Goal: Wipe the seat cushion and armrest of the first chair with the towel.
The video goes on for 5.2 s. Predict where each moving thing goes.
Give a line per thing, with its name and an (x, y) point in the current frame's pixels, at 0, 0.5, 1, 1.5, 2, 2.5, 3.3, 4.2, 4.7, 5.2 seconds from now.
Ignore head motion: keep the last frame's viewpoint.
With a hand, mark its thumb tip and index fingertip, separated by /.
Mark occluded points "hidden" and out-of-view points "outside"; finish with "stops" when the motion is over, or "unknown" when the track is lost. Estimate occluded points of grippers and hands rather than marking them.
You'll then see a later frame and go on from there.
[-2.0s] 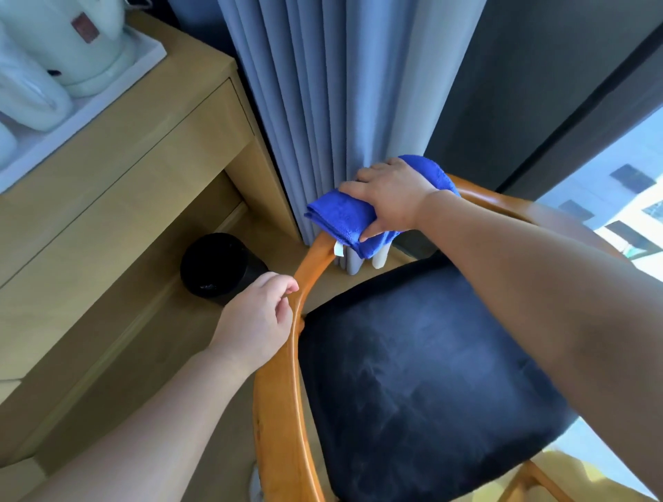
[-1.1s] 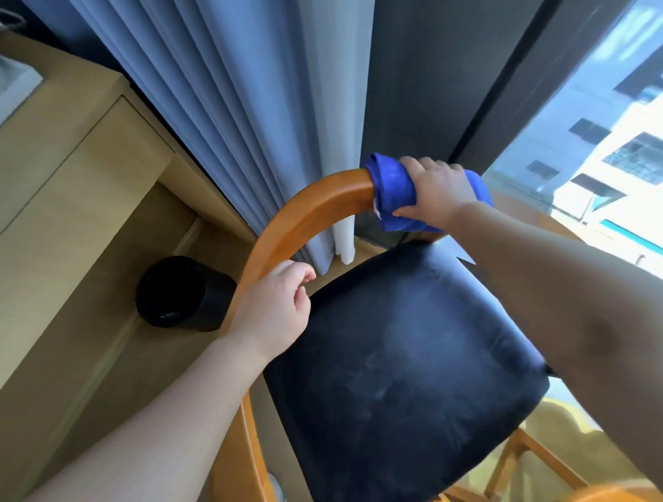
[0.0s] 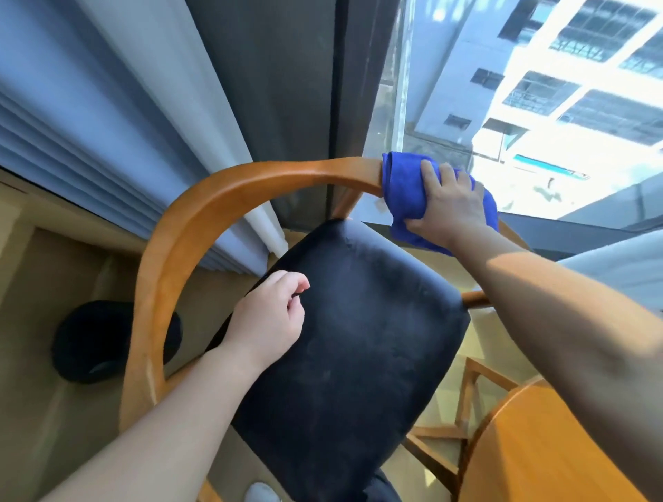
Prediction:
blue towel: (435, 202) (480, 234) (511, 265) (560, 328) (407, 388) (317, 357) (288, 218) (283, 226) (203, 289) (177, 427)
left hand: (294, 295)/(306, 283) (342, 302)/(353, 293) (366, 313)/(379, 303) (400, 345)/(411, 327) (367, 386)/(369, 349) (257, 353)/(260, 346) (144, 366)/(148, 298) (132, 368)/(154, 319) (103, 376)/(133, 340) (5, 479)/(46, 411)
right hand: (404, 220)/(425, 164) (444, 248)/(479, 192) (474, 273)/(515, 223) (556, 326)/(565, 305) (390, 425)/(394, 356) (329, 353)/(320, 328) (283, 217)/(315, 204) (276, 226)/(312, 198) (198, 296)/(208, 244) (181, 435)/(155, 377)

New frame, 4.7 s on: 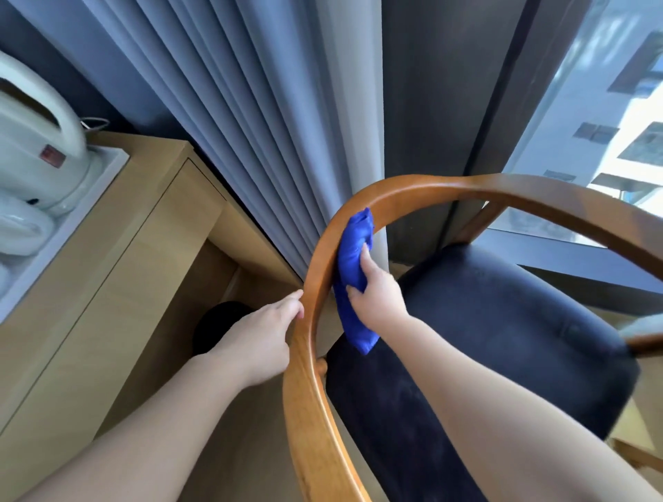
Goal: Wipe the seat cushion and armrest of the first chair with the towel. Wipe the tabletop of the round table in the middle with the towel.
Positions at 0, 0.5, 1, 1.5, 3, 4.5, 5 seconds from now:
blue towel: (354, 282) (345, 391) hidden hidden hidden outside outside
left hand: (280, 337)/(305, 310) (244, 383)/(275, 336) outside unknown
right hand: (350, 286)/(363, 242) (350, 398)/(328, 342) outside unknown

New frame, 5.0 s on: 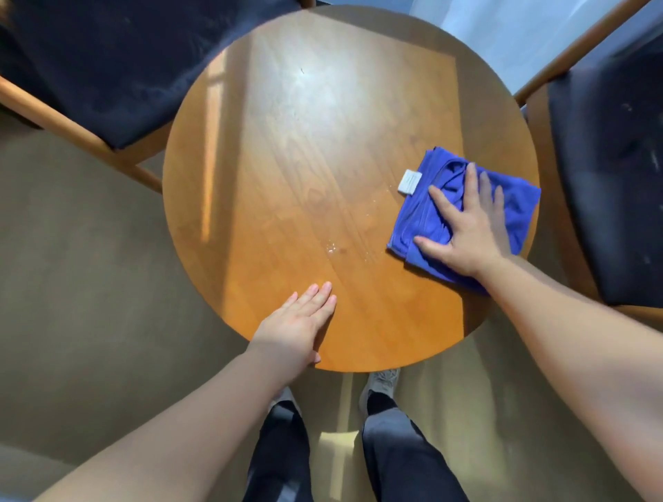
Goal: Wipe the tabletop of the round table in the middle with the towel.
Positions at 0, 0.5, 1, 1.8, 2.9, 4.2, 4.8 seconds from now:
blue towel: (461, 217) (456, 181) (405, 315) (382, 241) (340, 305) (340, 296) (280, 194)
left hand: (322, 346)/(334, 282) (318, 347)/(333, 282) (322, 348)/(335, 281) (269, 313)/(252, 250) (250, 298)/(240, 249) (201, 277)/(188, 238) (204, 277)/(190, 237)
right hand: (417, 233)/(434, 184) (401, 195)/(425, 153) (355, 351)/(367, 297) (337, 266)/(342, 224) (310, 358)/(297, 316) (319, 338)/(299, 294) (240, 216)/(238, 177)

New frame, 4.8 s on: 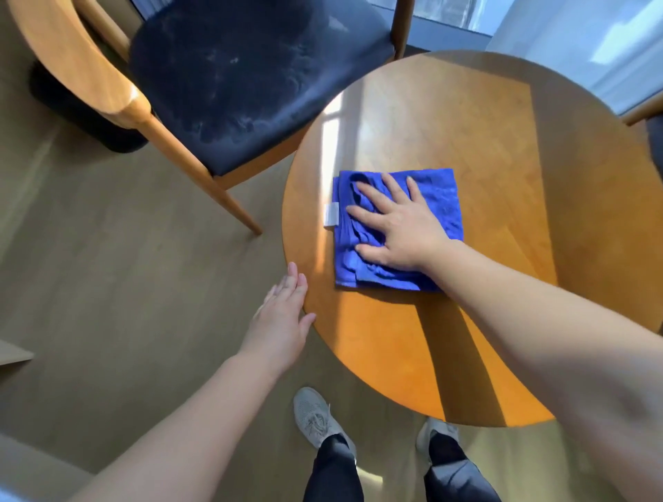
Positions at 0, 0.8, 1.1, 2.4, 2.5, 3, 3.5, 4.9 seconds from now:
blue towel: (397, 228) (375, 281) (370, 277) (344, 158) (351, 143) (397, 114) (442, 170) (509, 152)
left hand: (316, 308)/(302, 267) (307, 304)/(292, 259) (289, 287)/(292, 254) (344, 286)/(327, 225) (345, 286)/(328, 224) (348, 288)/(330, 225) (386, 234)/(363, 161) (376, 230)/(353, 166)
right hand: (358, 248)/(350, 209) (363, 342)/(342, 295) (352, 333)/(336, 268) (305, 171)/(302, 141) (313, 160)/(309, 131) (363, 121)/(363, 93) (410, 185)/(407, 154) (487, 170)/(483, 150)

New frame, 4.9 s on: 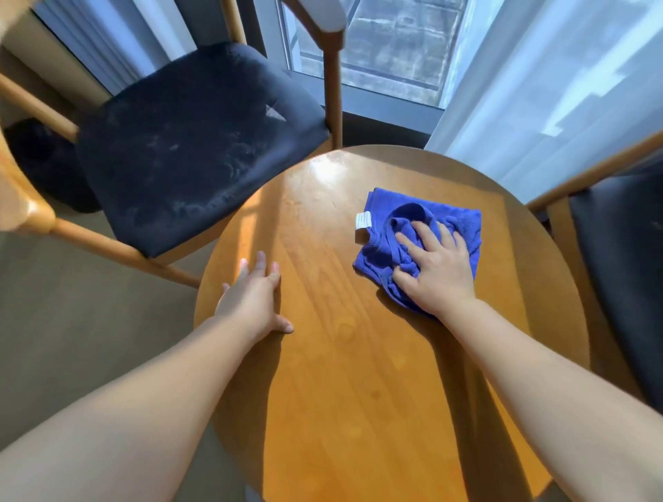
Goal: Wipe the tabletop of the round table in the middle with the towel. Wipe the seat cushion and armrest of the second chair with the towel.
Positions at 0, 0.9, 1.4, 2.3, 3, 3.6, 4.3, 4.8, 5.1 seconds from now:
blue towel: (420, 246) (422, 204) (415, 179) (517, 253) (568, 400) outside hidden hidden hidden
left hand: (291, 326)/(273, 257) (356, 333)/(347, 259) (355, 335)/(345, 262) (358, 334)/(345, 259) (380, 343)/(380, 295) unknown
right hand: (397, 267)/(400, 240) (389, 210)/(397, 180) (387, 183)/(397, 148) (491, 256)/(516, 230) (572, 401)/(584, 395) unknown

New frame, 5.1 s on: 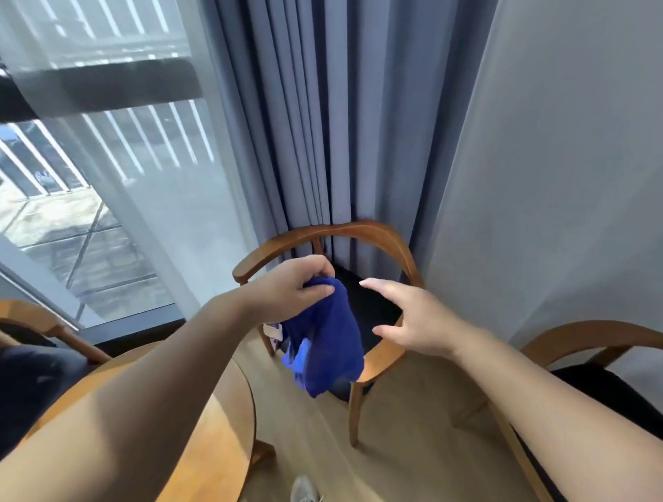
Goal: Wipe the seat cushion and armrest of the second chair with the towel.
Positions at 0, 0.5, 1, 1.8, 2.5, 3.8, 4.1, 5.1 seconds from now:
blue towel: (323, 336) (288, 279) (326, 231) (326, 229) (299, 274) (307, 299) (309, 272) (279, 300)
left hand: (330, 284)/(336, 286) (290, 230)/(298, 231) (294, 194)/(298, 191) (307, 228)/(311, 221) (280, 279)/(282, 270) (265, 258)/(259, 251) (263, 258)/(259, 251) (258, 259)/(259, 252)
right hand: (376, 330)/(362, 287) (304, 264)/(292, 254) (335, 218)/(315, 202) (342, 206)/(337, 204) (313, 265)/(308, 263) (307, 309)/(297, 297) (305, 274)/(303, 263) (273, 303)/(266, 295)

